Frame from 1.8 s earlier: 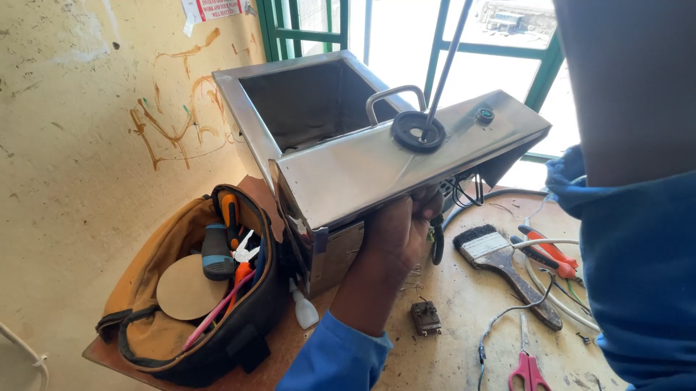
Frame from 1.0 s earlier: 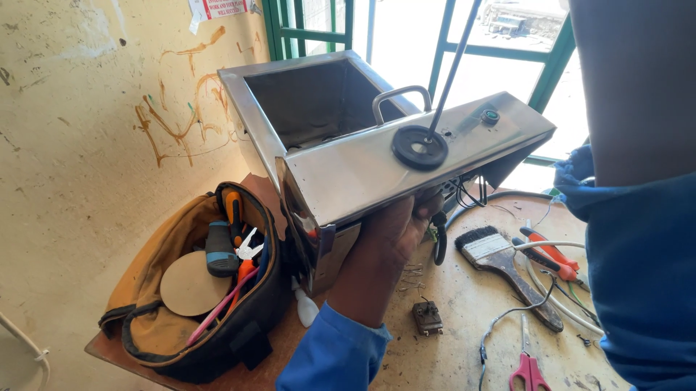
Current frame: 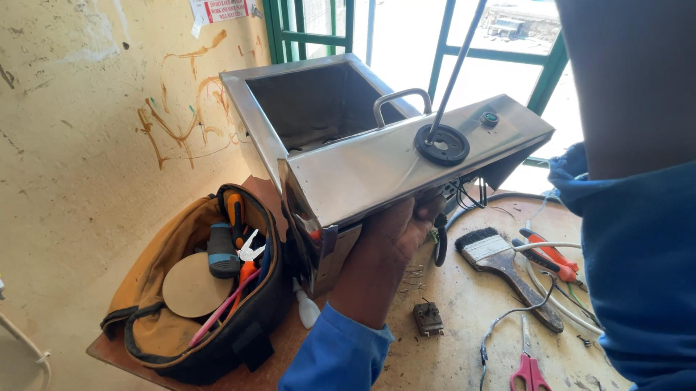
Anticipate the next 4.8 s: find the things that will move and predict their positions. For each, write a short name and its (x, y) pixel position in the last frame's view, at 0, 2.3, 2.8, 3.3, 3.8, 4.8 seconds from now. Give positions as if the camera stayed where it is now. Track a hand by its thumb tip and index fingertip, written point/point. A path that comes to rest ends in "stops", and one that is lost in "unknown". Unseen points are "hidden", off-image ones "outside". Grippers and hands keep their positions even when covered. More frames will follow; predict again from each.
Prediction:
red-handled screwdriver: hidden hidden hidden (550, 212) (497, 256) (509, 252)
small metal nut: hidden (482, 231) (523, 266) (461, 253) (457, 261) (463, 256)
left hand: (437, 171)/(415, 167) (470, 214)/(498, 237) (519, 253)/(529, 278) (457, 244)/(462, 262) (453, 251)/(461, 264) (457, 254)/(460, 267)

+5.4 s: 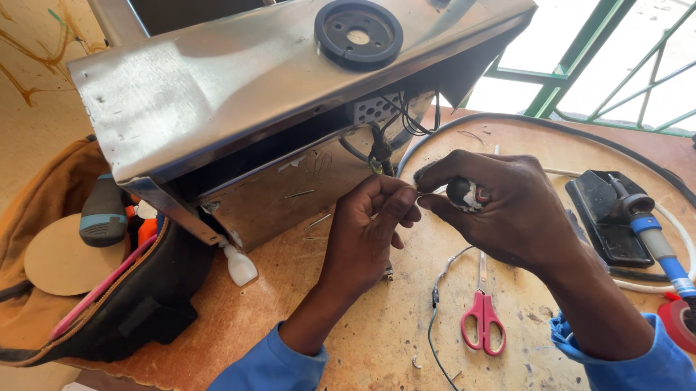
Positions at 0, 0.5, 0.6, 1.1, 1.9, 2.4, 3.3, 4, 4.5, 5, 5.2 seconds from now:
red-handled screwdriver: (467, 194) (473, 190) (471, 189) (471, 183) (478, 184) (471, 188) (463, 194) (464, 189) (467, 189) (537, 244) (541, 246)
left hand: (411, 191)/(413, 202) (412, 195)/(419, 188) (411, 195)/(417, 185) (408, 199)/(410, 184) (414, 201)/(399, 180) (411, 207)/(393, 174) (404, 197)/(387, 171) (402, 200)/(390, 175) (246, 281)/(225, 270) (254, 270)/(221, 254) (250, 275)/(214, 250)
right hand: (421, 199)/(422, 188) (423, 196)/(425, 185) (421, 194)/(423, 185) (418, 196)/(424, 183) (421, 195)/(425, 180) (417, 200)/(424, 187) (415, 204)/(420, 189) (417, 200)/(428, 188) (417, 208)/(425, 195) (446, 248)/(443, 235) (444, 257)/(442, 241)

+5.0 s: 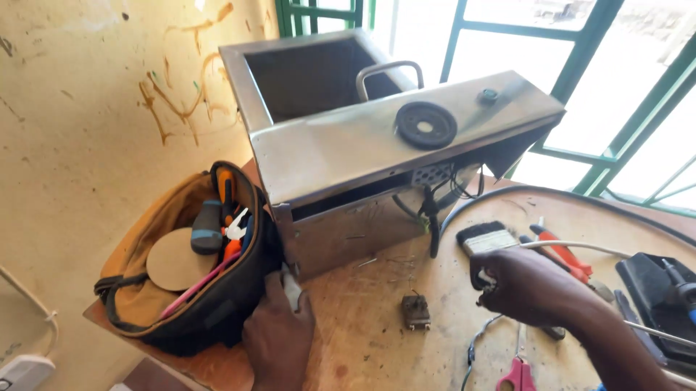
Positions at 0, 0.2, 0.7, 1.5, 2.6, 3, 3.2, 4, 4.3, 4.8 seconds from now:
red-handled screwdriver: (576, 310) (580, 313) (484, 274) (465, 292) (478, 280) (458, 286) (461, 277) (440, 289) (468, 273) (546, 293)
small white glue bottle: (290, 288) (290, 289) (302, 305) (411, 323) (421, 307) (416, 313) (415, 306) (396, 304) (380, 305) (316, 300)
left hand: (305, 296)/(280, 277) (301, 299)/(276, 272) (303, 319)/(288, 301) (406, 332)/(408, 316) (406, 309)/(417, 298) (403, 313)/(415, 295) (399, 310)/(413, 292) (380, 303)/(402, 291) (360, 309)/(380, 291) (307, 315)/(317, 289)
right hand: (484, 302)/(482, 289) (482, 311)/(481, 295) (466, 298)/(487, 291) (428, 304)/(422, 301) (430, 306)/(439, 300) (415, 301)/(429, 300) (416, 289)/(437, 297) (402, 298)/(426, 301) (418, 274)/(442, 284) (454, 300)/(453, 294)

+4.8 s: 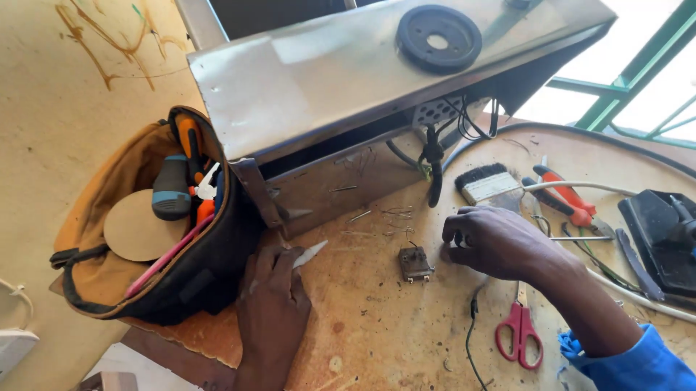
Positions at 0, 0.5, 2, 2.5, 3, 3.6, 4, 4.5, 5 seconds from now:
red-handled screwdriver: (544, 239) (559, 247) (516, 239) stops
speaker with screws on its magnet: hidden hidden outside outside (646, 281) (468, 283) (459, 269) (488, 252) (469, 244)
left hand: (293, 277)/(303, 249) (369, 281)/(373, 258) outside outside (501, 371)/(480, 300) outside (441, 322)/(434, 285) (455, 302)/(441, 272) (454, 300)/(441, 269)
right hand: (449, 252)/(447, 245) (451, 259)/(449, 232) outside unknown

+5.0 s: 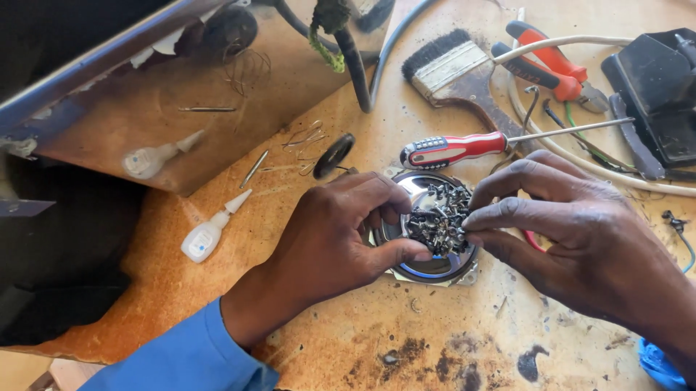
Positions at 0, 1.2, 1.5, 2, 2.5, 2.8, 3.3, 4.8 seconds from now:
black plastic dial ring: (334, 156) (322, 195) (293, 202) hidden hidden hidden hidden hidden
speaker with screws on its magnet: (431, 225) (411, 279) stops
left hand: (427, 252)/(405, 213) (319, 217)/(319, 200) (262, 207)/(255, 179) unknown
right hand: (470, 243)/(466, 237) (525, 196)/(527, 196) (513, 172)/(512, 160) unknown

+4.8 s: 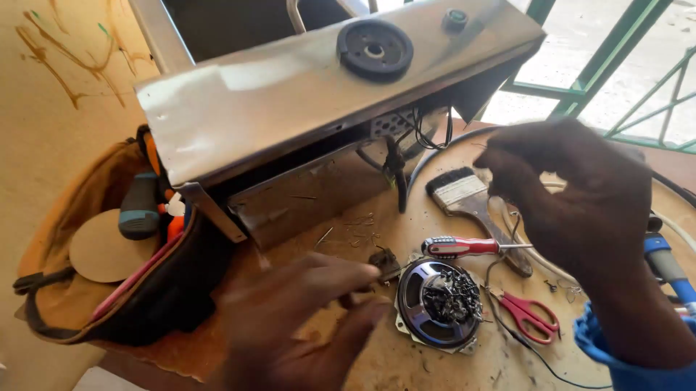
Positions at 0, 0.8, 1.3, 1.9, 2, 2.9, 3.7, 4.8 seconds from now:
thermostat with capillary wire: (384, 264) (384, 264) (374, 259) (375, 283) (374, 284) (391, 298) (395, 300) (417, 249)
left hand: (387, 307)/(376, 277) (389, 296)/(388, 248) (375, 274)/(375, 244) (376, 306)/(379, 248) (377, 310)/(378, 248) (381, 317)/(376, 262) (376, 329)/(385, 287) (408, 273)/(414, 236)
right hand: (492, 144)/(491, 147) (418, 287)/(415, 284) (422, 275)/(415, 267) (429, 289)/(419, 277) (430, 298)/(424, 276) (434, 307)/(432, 297) (429, 307)/(441, 306) (470, 282)/(480, 289)

